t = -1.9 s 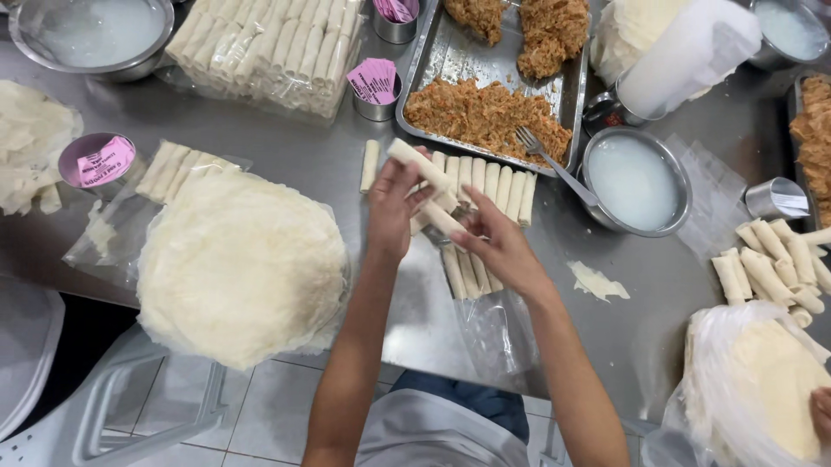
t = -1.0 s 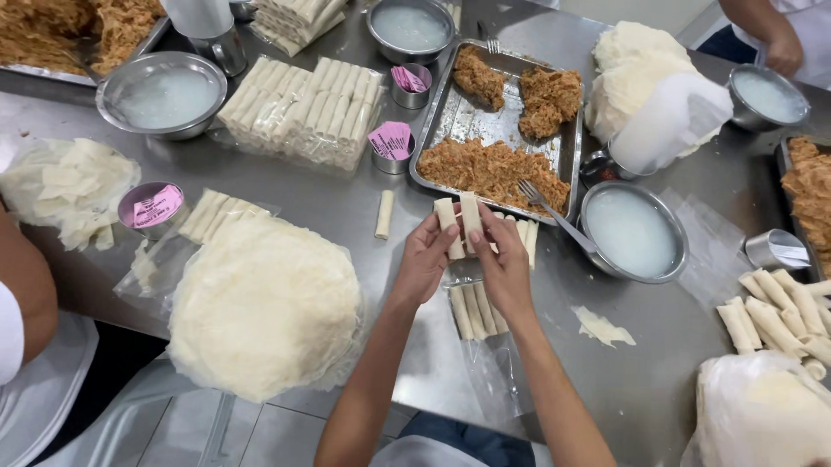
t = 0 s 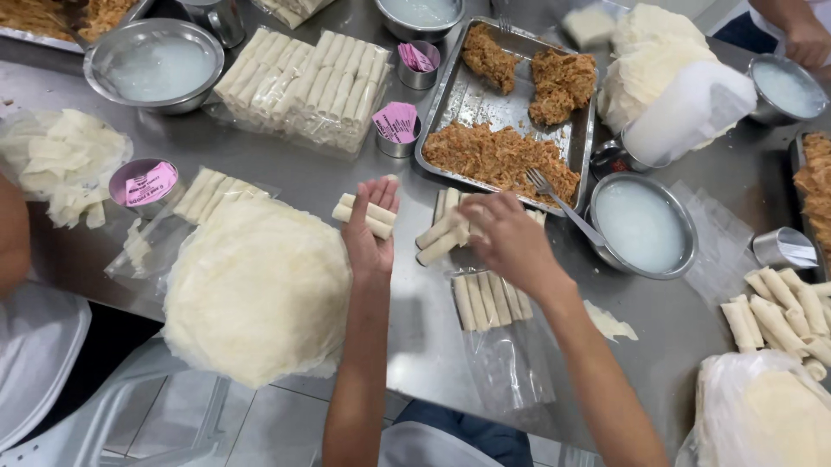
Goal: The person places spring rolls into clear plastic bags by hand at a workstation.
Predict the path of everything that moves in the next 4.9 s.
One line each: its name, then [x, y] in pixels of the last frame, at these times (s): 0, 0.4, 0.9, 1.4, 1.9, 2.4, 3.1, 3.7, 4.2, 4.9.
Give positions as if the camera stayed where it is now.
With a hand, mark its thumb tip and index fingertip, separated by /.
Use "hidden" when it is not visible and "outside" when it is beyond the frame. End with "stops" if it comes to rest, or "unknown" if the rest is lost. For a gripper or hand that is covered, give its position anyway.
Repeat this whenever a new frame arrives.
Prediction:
bunch of spring rolls: [364, 215] [334, 219] [342, 215] [397, 215] [345, 213] [403, 207] [372, 208] [443, 221] [435, 217] [367, 203]
left hand: [367, 196]/[377, 189] [335, 199]/[330, 189] [352, 198]/[348, 189] [423, 210]/[417, 184] [348, 200]/[340, 186] [418, 205]/[412, 196] [388, 201]/[383, 194] [462, 226]/[454, 213] [454, 221]/[446, 208] [376, 196]/[367, 190]
right hand: [471, 247]/[460, 220] [447, 205]/[437, 201] [383, 209]/[395, 205] [422, 229]/[411, 203] [413, 184]/[413, 182] [430, 213]/[425, 185] [455, 264]/[447, 243] [477, 209]/[477, 195] [471, 228]/[473, 198] [464, 186]/[451, 178]

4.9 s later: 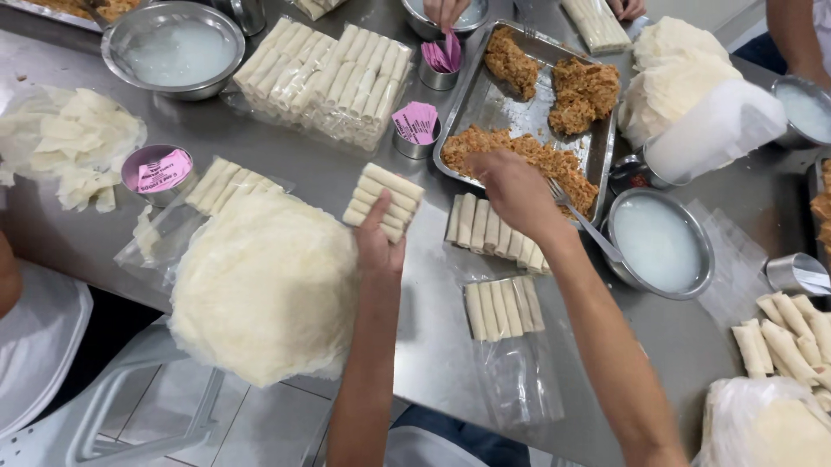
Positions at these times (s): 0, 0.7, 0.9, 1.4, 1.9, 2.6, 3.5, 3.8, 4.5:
bunch of spring rolls: [383, 202] [444, 212] [454, 215] [454, 220] [595, 296] [683, 414] [545, 415] [531, 398] [519, 363]
left hand: [393, 196]/[383, 190] [457, 218]/[445, 200] [467, 222]/[456, 202] [473, 228]/[464, 208] [622, 323]/[619, 280] [645, 429]/[602, 321] [507, 431]/[499, 447] [506, 435]/[495, 450] [504, 433]/[494, 427]
right hand: [484, 192]/[471, 183] [478, 220]/[471, 199] [497, 222]/[492, 188] [494, 229]/[490, 195] [623, 336]/[662, 303] [675, 460]/[714, 423] [557, 455]/[563, 414] [542, 444]/[563, 405] [523, 405]/[550, 373]

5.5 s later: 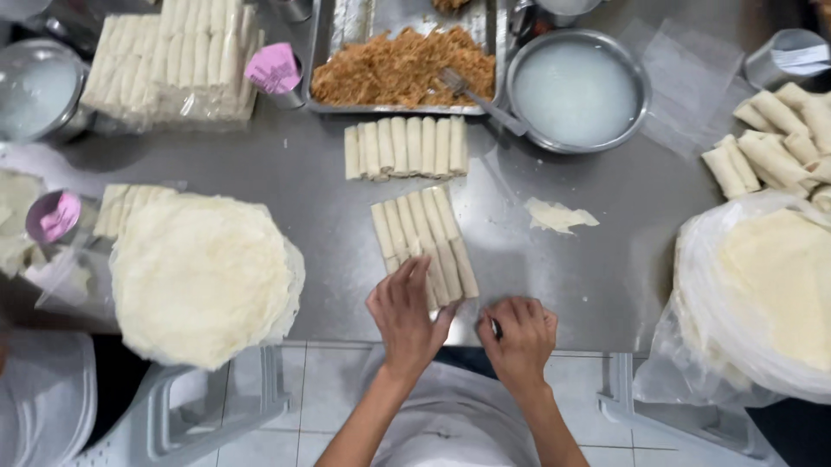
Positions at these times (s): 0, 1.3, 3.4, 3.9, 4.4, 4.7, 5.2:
bunch of spring rolls: [435, 272] [426, 296] [115, 67] stops
clear bag with spring rolls: [425, 249] [421, 271] [120, 44] stops
empty clear plastic bag: hidden hidden outside [485, 138] [431, 298] [436, 298] [421, 301]
left hand: [461, 305]/[429, 267] [380, 346]/[388, 347] [120, 211]/[136, 192] [329, 263]/[364, 244] [405, 323]/[415, 319] [390, 322]/[391, 297] [387, 321]/[390, 298]
right hand: [487, 320]/[491, 327] [453, 343]/[451, 333] outside [486, 169]/[486, 189] [434, 319]/[438, 289] [468, 305]/[457, 310] [431, 325]/[428, 319]

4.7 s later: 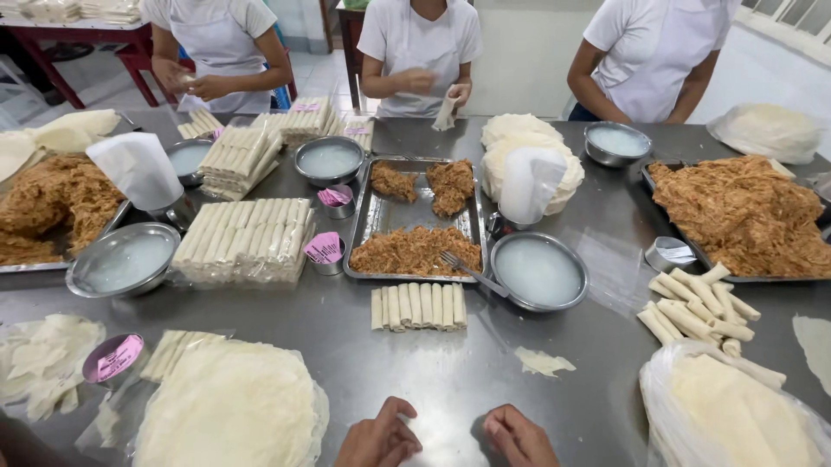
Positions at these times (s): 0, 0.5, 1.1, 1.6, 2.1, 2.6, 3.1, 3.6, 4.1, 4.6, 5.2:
empty clear plastic bag: [452, 435] [437, 441] [445, 427] [442, 387] [432, 380] [429, 399] [458, 441] [435, 412] stops
bunch of spring rolls: [418, 306] [418, 306] [418, 306] [418, 306] [418, 306] [418, 306] [418, 306] [418, 306] [418, 306] [406, 290] [328, 311]
left hand: [414, 457]/[416, 429] [408, 460]/[411, 435] [455, 446]/[435, 463] [418, 436]/[433, 383] [456, 443]/[451, 398] outside/[510, 463] [450, 419]/[446, 417] [394, 338]/[376, 322] [389, 319]/[388, 312] [395, 307]/[396, 297] [316, 309]/[326, 300]
right hand: [483, 434]/[473, 443] [450, 460]/[446, 457] [472, 438]/[482, 454] [490, 421]/[474, 429] [470, 373]/[457, 352] [457, 368]/[451, 337] [506, 437]/[476, 408] outside [407, 323]/[412, 320] [405, 289]/[408, 288] [425, 306]/[433, 303]

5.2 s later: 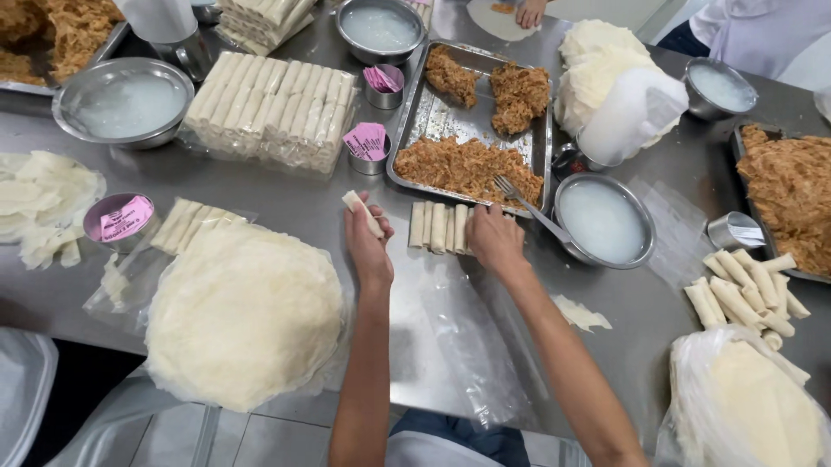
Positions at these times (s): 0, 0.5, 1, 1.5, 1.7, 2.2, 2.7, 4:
bunch of spring rolls: [364, 214] [437, 226] [461, 224] [458, 227] [461, 228] [414, 236] [460, 249] [450, 249]
left hand: [360, 212]/[369, 203] [431, 221]/[438, 216] [453, 227]/[462, 213] [447, 230]/[457, 215] [453, 233]/[463, 219] [420, 216]/[435, 218] [482, 248]/[477, 228] [479, 245]/[475, 233]
right hand: [473, 232]/[479, 230] [454, 259]/[462, 237] [472, 238]/[478, 214] [473, 240]/[479, 211] [461, 254]/[481, 214] [509, 247]/[511, 245] [485, 270]/[499, 238] [489, 254]/[505, 233]

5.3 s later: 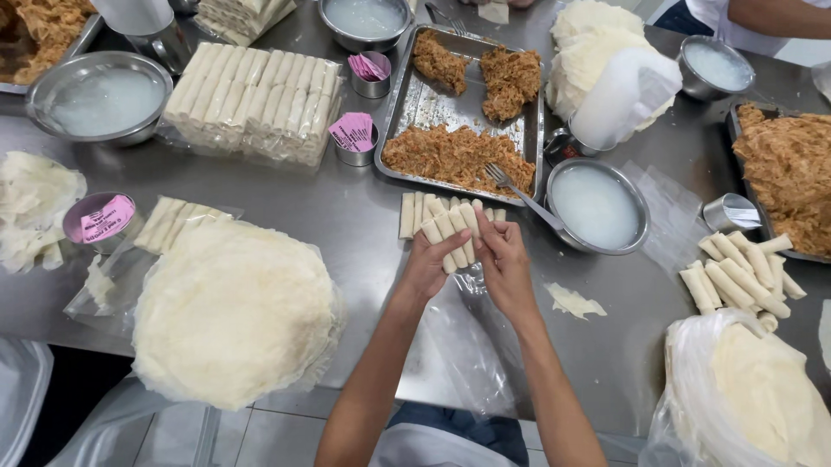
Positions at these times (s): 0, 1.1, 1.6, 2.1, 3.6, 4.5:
bunch of spring rolls: [453, 236] [454, 233] [359, 218] [366, 215] [415, 220] [443, 228]
left hand: [477, 238]/[468, 219] [475, 238]/[463, 217] [369, 206]/[367, 193] [374, 208]/[369, 196] [429, 216]/[418, 207] [458, 237]/[450, 221]
right hand: [481, 247]/[482, 215] [492, 242]/[491, 213] [480, 239]/[485, 216] [458, 226]/[472, 229] [482, 210]/[491, 189] [477, 233]/[479, 204]

